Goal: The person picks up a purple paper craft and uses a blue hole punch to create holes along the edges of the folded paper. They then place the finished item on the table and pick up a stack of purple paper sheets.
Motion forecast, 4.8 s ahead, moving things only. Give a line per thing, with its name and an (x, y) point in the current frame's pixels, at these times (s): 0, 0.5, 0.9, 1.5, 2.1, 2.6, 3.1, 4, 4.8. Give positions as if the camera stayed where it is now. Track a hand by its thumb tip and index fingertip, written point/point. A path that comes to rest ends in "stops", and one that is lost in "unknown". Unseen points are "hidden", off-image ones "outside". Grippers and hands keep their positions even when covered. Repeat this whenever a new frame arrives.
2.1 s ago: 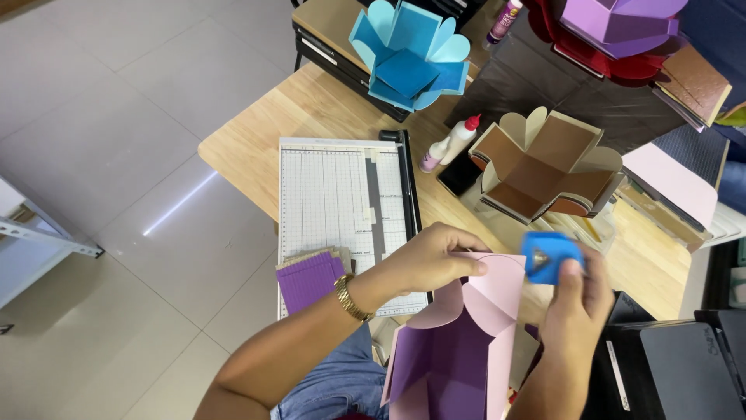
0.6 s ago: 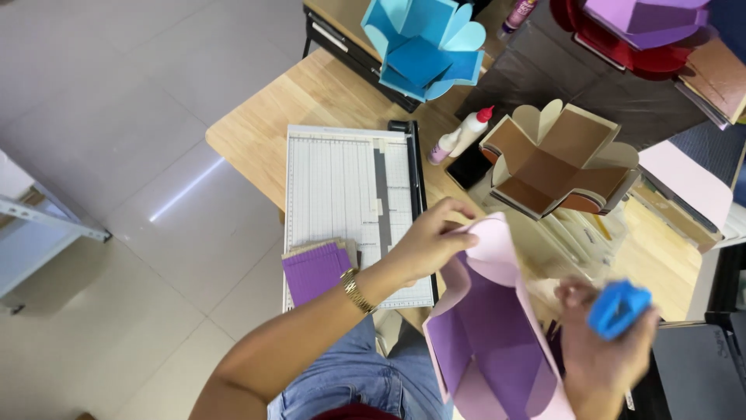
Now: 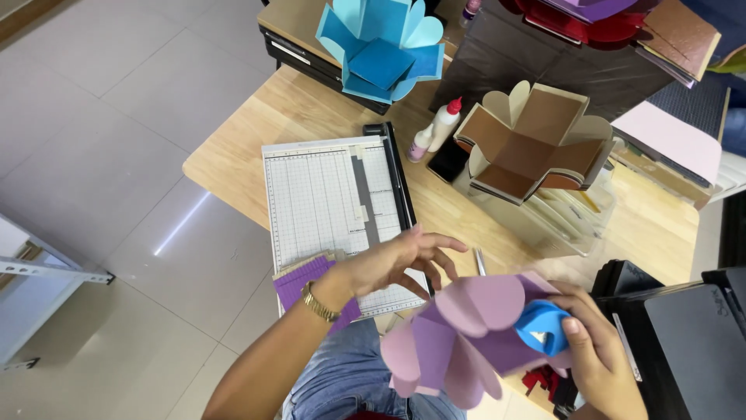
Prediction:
pink and purple folded paper box: (472, 336) (440, 353) (445, 363) (443, 364) (443, 363) (442, 366) (441, 369) (440, 368) (496, 337)
blue paper punch: (543, 327) (589, 285) (534, 263) (524, 266) (524, 265) (525, 270) (525, 272) (526, 273) (597, 283)
left hand: (421, 226)/(466, 251) (478, 292)/(443, 293) (493, 290)/(458, 286) (492, 291)/(462, 294) (492, 291)/(458, 290) (495, 296)/(462, 294) (493, 296)/(460, 297) (493, 294)/(458, 291) (493, 264)/(456, 280)
right hand: (570, 318)/(542, 306) (629, 281)/(602, 277) (555, 253)/(542, 245) (533, 260)/(526, 257) (541, 254)/(531, 257) (537, 263)/(523, 250) (536, 266)/(520, 251) (536, 265)/(529, 262) (608, 300)/(583, 281)

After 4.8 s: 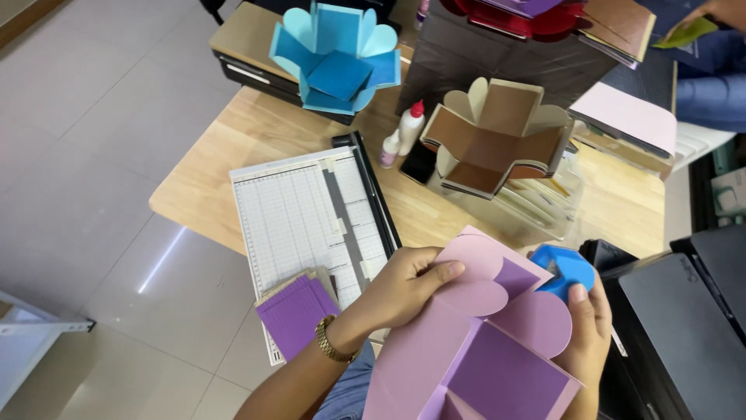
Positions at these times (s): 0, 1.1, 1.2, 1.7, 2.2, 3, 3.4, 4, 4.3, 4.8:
pink and purple folded paper box: (472, 338) (470, 331) (457, 347) (430, 354) (436, 363) (435, 367) (433, 365) (428, 351) (429, 295) (451, 360)
blue paper punch: (564, 271) (533, 322) (515, 328) (564, 288) (524, 265) (516, 252) (515, 252) (597, 255) (484, 370) (519, 352)
left hand: (461, 265)/(427, 285) (435, 281)/(474, 256) (431, 280)/(469, 284) (462, 283)/(469, 270) (474, 280)/(464, 276) (468, 268)/(466, 263) (468, 270)/(466, 265) (454, 256)/(447, 257) (416, 219)/(405, 227) (410, 258)/(439, 227)
right hand: (576, 287)/(551, 270) (576, 324)/(555, 290) (558, 329)/(540, 294) (606, 300)/(602, 265) (554, 268)/(546, 239) (538, 258)/(533, 224) (527, 251)/(525, 229) (628, 273)/(611, 230) (496, 380)/(481, 349) (538, 345)/(522, 313)

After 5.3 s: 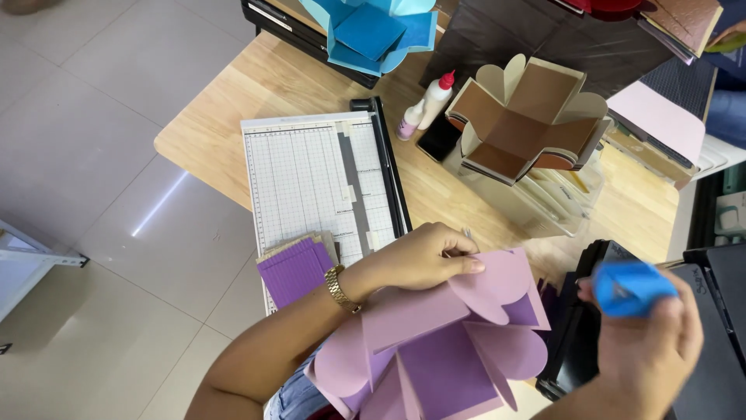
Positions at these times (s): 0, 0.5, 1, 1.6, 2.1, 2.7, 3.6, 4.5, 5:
pink and purple folded paper box: (434, 344) (438, 353) (434, 355) (451, 341) (495, 332) (470, 347) (472, 361) (483, 330) (439, 358)
blue paper punch: (632, 288) (543, 264) (541, 269) (666, 287) (594, 311) (570, 255) (544, 256) (545, 336) (601, 323)
left hand: (482, 269)/(473, 279) (495, 280)/(475, 291) (495, 285)/(472, 294) (495, 260)/(472, 271) (478, 237)/(506, 243) (493, 277)/(456, 255) (498, 283)/(510, 238) (467, 229)/(485, 268) (495, 282)/(458, 286)
right hand: (668, 298)/(644, 278) (563, 259)/(553, 243) (550, 269)/(545, 252) (702, 290)/(643, 260) (624, 318)/(575, 304) (589, 261)/(586, 240) (556, 250)/(549, 243) (560, 323)/(556, 322) (635, 329)/(597, 302)

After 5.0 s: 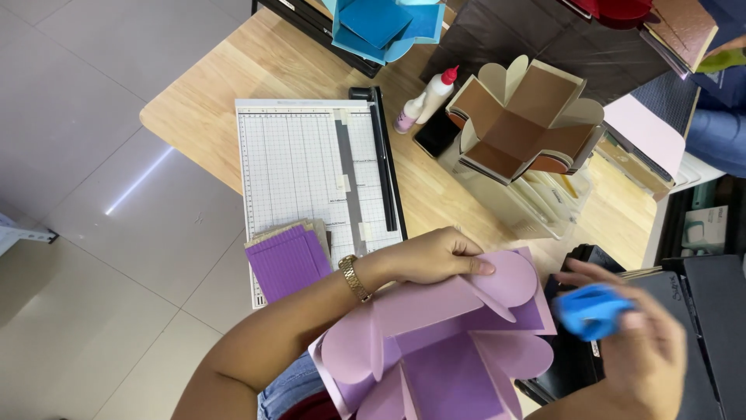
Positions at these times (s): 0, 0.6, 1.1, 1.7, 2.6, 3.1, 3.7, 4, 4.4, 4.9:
pink and purple folded paper box: (434, 341) (441, 351) (438, 353) (479, 326) (472, 338) (469, 344) (466, 345) (477, 330) (496, 285) (489, 299)
blue paper punch: (592, 312) (545, 268) (545, 269) (665, 298) (597, 259) (543, 252) (540, 253) (643, 273) (541, 367) (604, 320)
left hand: (492, 270)/(456, 272) (507, 285)/(465, 283) (507, 282)/(463, 274) (508, 247)/(502, 261) (493, 271)/(454, 253) (499, 274)/(461, 254) (493, 274)/(462, 262) (488, 252)/(465, 257) (476, 211)/(449, 221) (452, 217)/(461, 205)
right hand: (625, 317)/(589, 292) (565, 262)/(554, 249) (555, 262)/(547, 253) (703, 303)/(658, 276) (625, 266)/(614, 254) (566, 246)/(548, 233) (554, 244)/(543, 247) (685, 282)/(630, 250) (568, 374)/(531, 331) (637, 315)/(601, 326)

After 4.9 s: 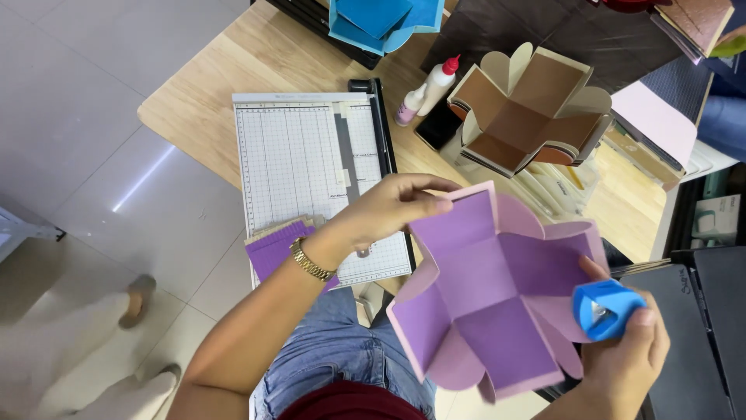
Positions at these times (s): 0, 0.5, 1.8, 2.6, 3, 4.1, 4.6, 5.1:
pink and purple folded paper box: (490, 289) (448, 286) (378, 265) (388, 262) (386, 259) (392, 258) stops
blue paper punch: (606, 309) (528, 297) (435, 256) (457, 261) (444, 226) (432, 221) stops
left hand: (451, 207)/(461, 194) (336, 191)/(339, 152) (411, 266)/(404, 218) (411, 253)/(400, 229) (420, 261)/(407, 225) (423, 276)/(406, 227) (424, 274)/(405, 226) (427, 279)/(423, 221)
right hand: (640, 303)/(604, 315) (554, 290)/(521, 284) (448, 243)/(433, 245) (469, 257)/(465, 256) (450, 217)/(451, 215) (430, 217)/(434, 217) (428, 213)/(435, 210) (430, 211)/(433, 210)

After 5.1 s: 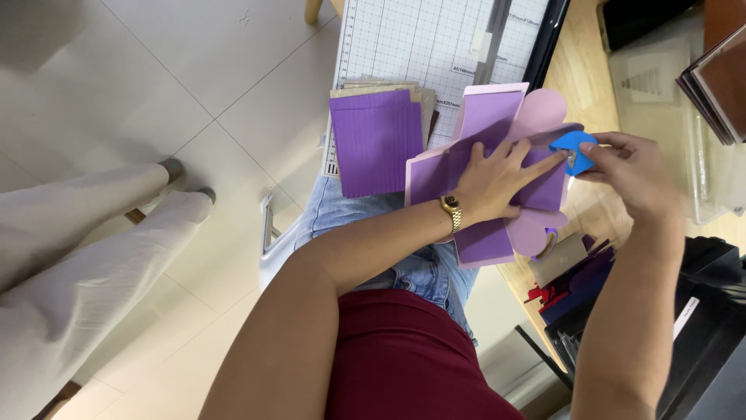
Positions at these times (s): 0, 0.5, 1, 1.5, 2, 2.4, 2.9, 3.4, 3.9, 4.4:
blue paper punch: (576, 152) (618, 178) (597, 181) (570, 156) (565, 158) (565, 161) (571, 158) (539, 203) (569, 192) (555, 183)
left hand: (518, 216)/(563, 152) (566, 152)/(558, 164) (538, 157)/(543, 149) (539, 172)/(541, 152) (545, 174)/(536, 158) (537, 166)/(539, 156) (540, 165)/(540, 157) (540, 160)/(543, 141) (489, 155)/(499, 153) (510, 149)/(514, 138)
right hand: (582, 143)/(579, 140) (637, 182)/(633, 187) (616, 186)/(613, 182) (578, 151)/(583, 145) (574, 154)/(573, 149) (574, 158)/(570, 151) (580, 154)/(580, 147) (562, 211)/(559, 201) (587, 204)/(584, 195) (567, 193)/(572, 183)

